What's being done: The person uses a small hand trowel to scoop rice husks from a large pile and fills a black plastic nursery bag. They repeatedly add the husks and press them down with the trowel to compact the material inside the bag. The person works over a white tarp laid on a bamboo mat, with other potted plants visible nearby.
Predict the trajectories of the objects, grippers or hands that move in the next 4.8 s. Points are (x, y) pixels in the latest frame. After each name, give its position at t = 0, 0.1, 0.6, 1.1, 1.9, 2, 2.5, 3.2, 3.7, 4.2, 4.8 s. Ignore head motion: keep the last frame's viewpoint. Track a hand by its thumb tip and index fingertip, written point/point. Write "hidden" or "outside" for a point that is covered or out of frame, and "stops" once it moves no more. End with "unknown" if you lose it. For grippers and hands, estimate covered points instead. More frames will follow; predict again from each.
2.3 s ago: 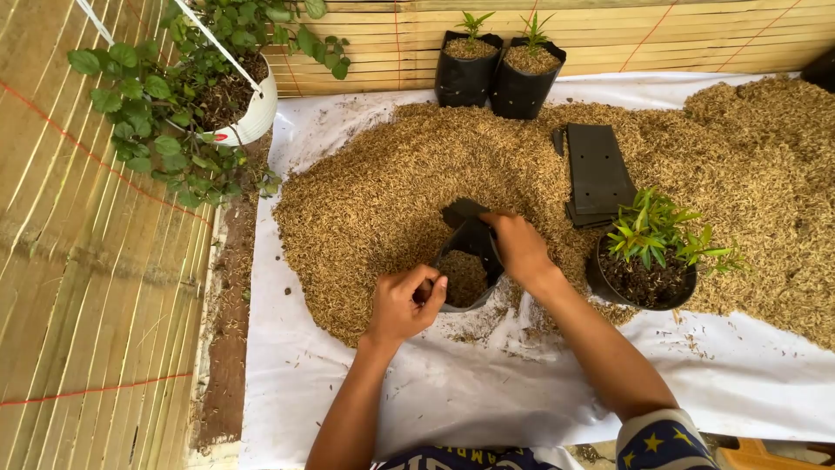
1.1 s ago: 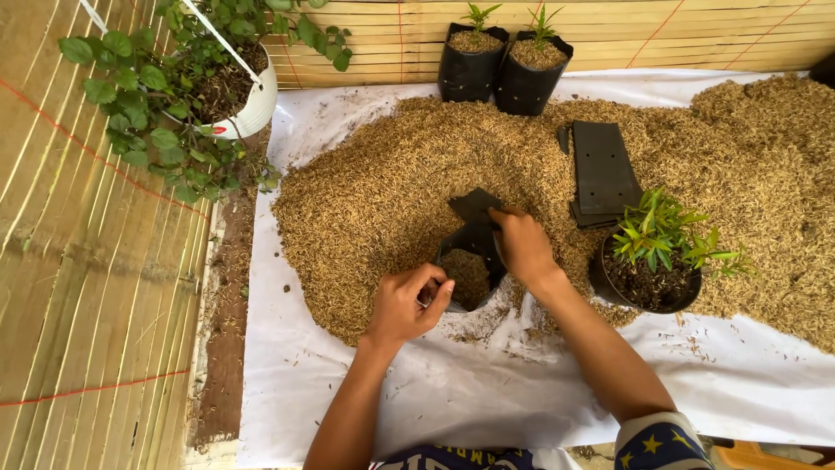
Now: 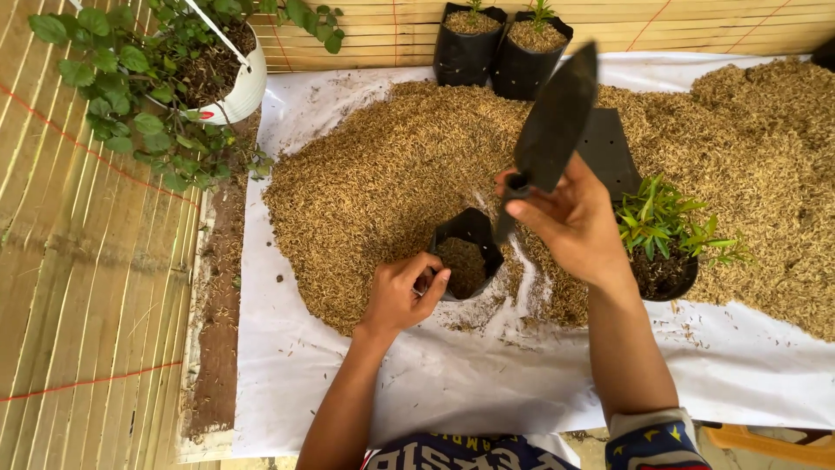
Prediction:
black hand trowel: (549, 133) (550, 180) (483, 239) (477, 230) (463, 230) (463, 231) (490, 222) (478, 219) (484, 208) (464, 218) (494, 220)
left hand: (444, 270)/(441, 274) (445, 270)/(441, 274) (446, 269)/(442, 275) (441, 267)/(438, 276) (443, 271)/(437, 279) (446, 270)/(435, 279) (456, 284)/(443, 280) (429, 266)/(438, 273) (432, 263)/(441, 260) (424, 259)/(437, 257) (452, 281)/(452, 278)
right hand: (511, 208)/(516, 158) (492, 223)/(491, 170) (504, 248)/(488, 246) (486, 232)/(480, 223) (467, 233)/(459, 224) (466, 234)/(458, 224) (492, 225)/(485, 213) (485, 222)/(477, 212) (490, 212)/(481, 203) (466, 220)/(460, 211) (495, 223)/(487, 218)

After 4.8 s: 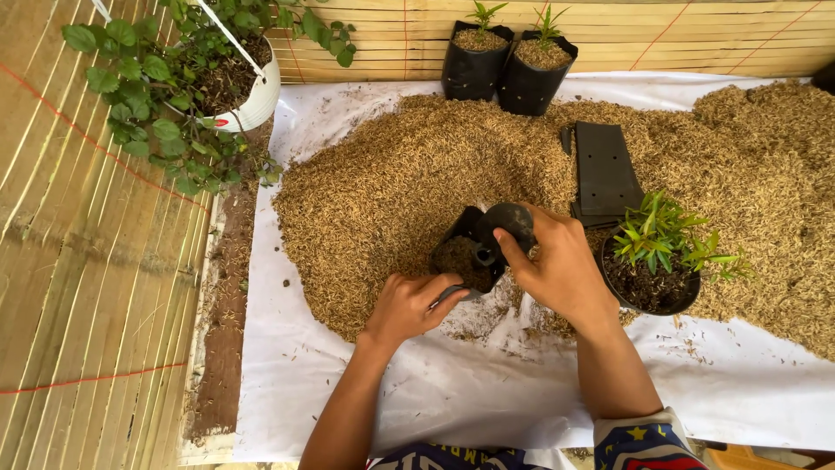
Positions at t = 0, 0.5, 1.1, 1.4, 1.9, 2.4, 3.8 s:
black hand trowel: (501, 230) (481, 227) (482, 216) (510, 217) (484, 231) (492, 229) (476, 225)
left hand: (458, 289)/(458, 286) (449, 287)/(449, 277) (440, 281)/(453, 274) (447, 291)/(457, 286) (447, 289)/(455, 277) (451, 297)/(457, 278) (432, 272)/(448, 268)
right hand: (502, 233)/(494, 227) (487, 229)/(478, 227) (487, 217)/(479, 214) (512, 221)/(508, 222) (490, 239)/(476, 233) (497, 234)/(487, 232) (478, 231)/(473, 233)

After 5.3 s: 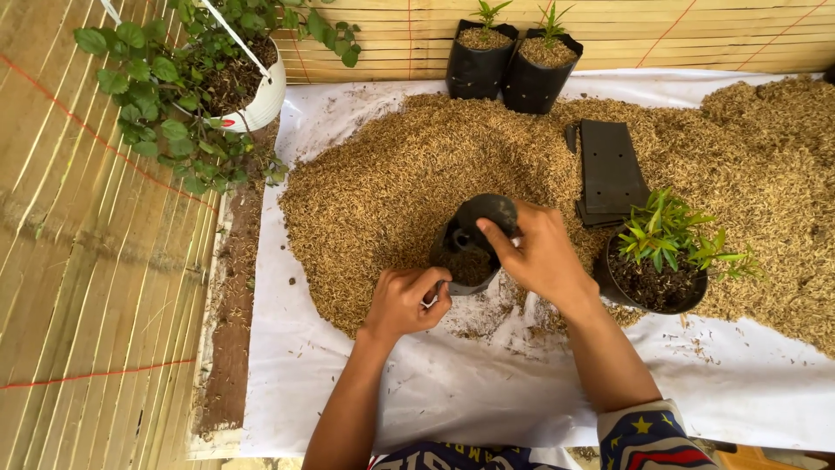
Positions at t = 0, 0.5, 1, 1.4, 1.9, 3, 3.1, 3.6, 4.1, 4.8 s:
black hand trowel: (480, 218) (469, 226) (476, 222) (474, 215) (501, 226) (508, 135) (518, 167) (468, 203) (515, 199) (481, 197)
left hand: (442, 281)/(449, 281) (442, 279)/(449, 282) (442, 280)/(449, 282) (443, 281)/(450, 282) (450, 288)/(449, 280) (443, 260)/(438, 244) (442, 259)/(438, 244) (440, 258)/(438, 252) (435, 258)/(426, 275) (443, 261)/(430, 269)
right hand: (485, 223)/(479, 226) (475, 231)/(467, 236) (483, 228)/(476, 233) (477, 218)/(467, 215) (504, 227)/(500, 235) (529, 195)/(529, 176) (553, 206)/(557, 189) (497, 220)/(489, 208) (560, 220)/(546, 196) (517, 218)/(508, 210)

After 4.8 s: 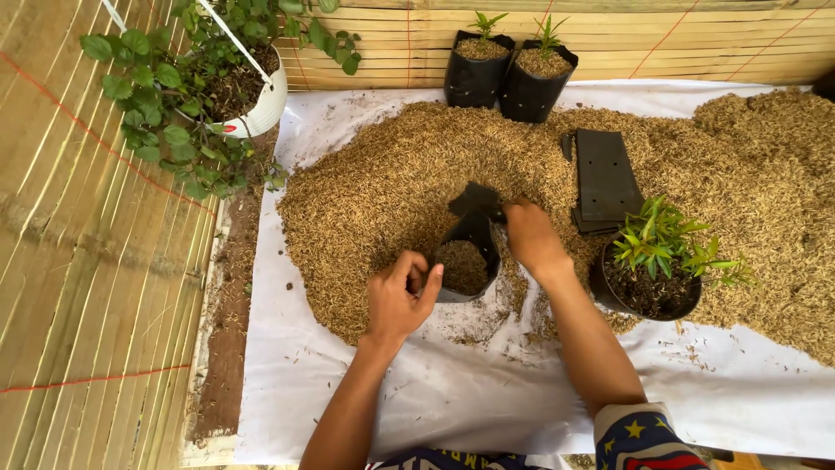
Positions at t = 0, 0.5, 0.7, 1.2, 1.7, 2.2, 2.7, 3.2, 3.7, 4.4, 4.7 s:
black hand trowel: (479, 202) (495, 197) (512, 213) (471, 193) (498, 228) (504, 244) (492, 231) (487, 217) (491, 232) (491, 213) (475, 230)
left hand: (442, 266)/(429, 274) (454, 292)/(446, 261) (456, 293)/(446, 264) (460, 287)/(447, 257) (450, 278)/(443, 267) (439, 273)/(441, 272) (426, 270)/(429, 248) (471, 291)/(440, 231) (471, 306)/(434, 227) (467, 286)/(464, 282) (466, 285)/(463, 281)
right hand: (515, 223)/(505, 215) (531, 219)/(522, 202) (558, 229)/(541, 202) (474, 244)/(457, 224) (475, 253)/(461, 231) (493, 254)/(492, 255) (485, 239)/(485, 232) (477, 220)/(487, 208) (484, 241)/(488, 232) (475, 215)/(483, 216) (468, 236)/(471, 235)

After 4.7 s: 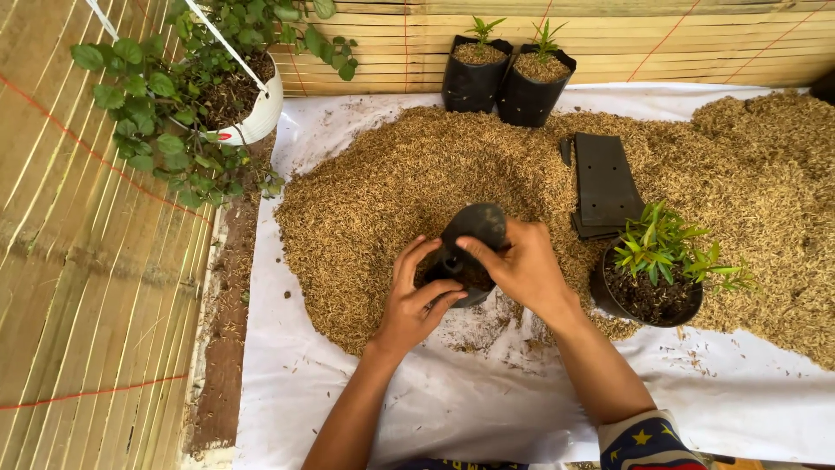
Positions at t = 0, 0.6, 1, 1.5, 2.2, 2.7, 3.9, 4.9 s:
black hand trowel: (470, 235) (497, 234) (494, 210) (468, 233) (474, 227) (489, 220) (518, 222) (507, 231)
left hand: (463, 290)/(459, 285) (462, 289)/(456, 278) (437, 264)/(421, 225) (410, 252)/(419, 226) (437, 263)/(450, 241) (442, 268)/(431, 233) (478, 317)/(430, 231) (477, 314)/(425, 226)
right hand: (463, 241)/(466, 240) (493, 240)/(492, 240) (480, 209)/(497, 230) (457, 239)/(457, 239) (465, 229)/(472, 236) (478, 223)/(480, 231) (551, 243)/(551, 229) (552, 240)/(538, 214)

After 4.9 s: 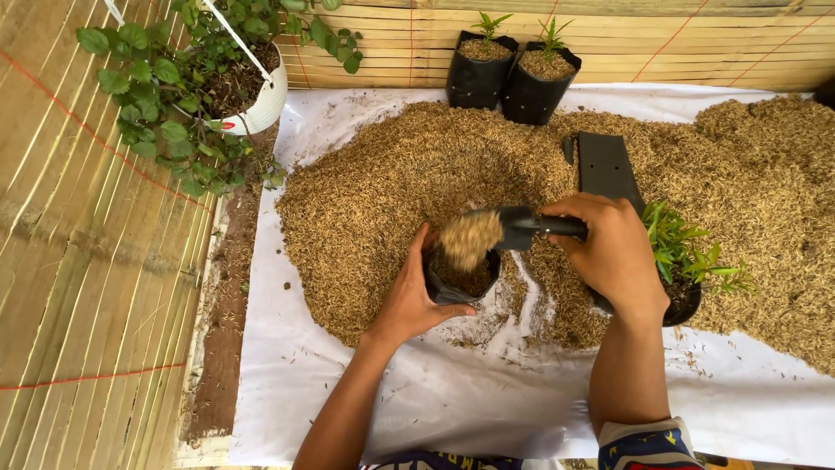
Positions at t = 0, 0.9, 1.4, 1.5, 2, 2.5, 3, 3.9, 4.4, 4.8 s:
black hand trowel: (511, 228) (491, 231) (504, 231) (502, 234) (497, 225) (492, 227) (489, 223) (501, 223) (499, 221) (503, 214)
left hand: (479, 311)/(428, 222) (475, 298)/(438, 227) (476, 299)/(438, 226) (477, 297)/(438, 224) (478, 298)/(440, 226) (459, 274)/(435, 228) (431, 256)/(436, 255) (408, 251)/(425, 248) (429, 254)/(436, 234) (443, 273)/(450, 269)
right hand: (555, 238)/(542, 212) (490, 230)/(491, 223) (498, 227)/(497, 220) (495, 234)/(493, 227) (489, 222)/(487, 215) (483, 227)/(479, 223) (483, 219)/(482, 219) (492, 218)/(492, 218) (491, 214)/(492, 211) (497, 205)/(498, 202)

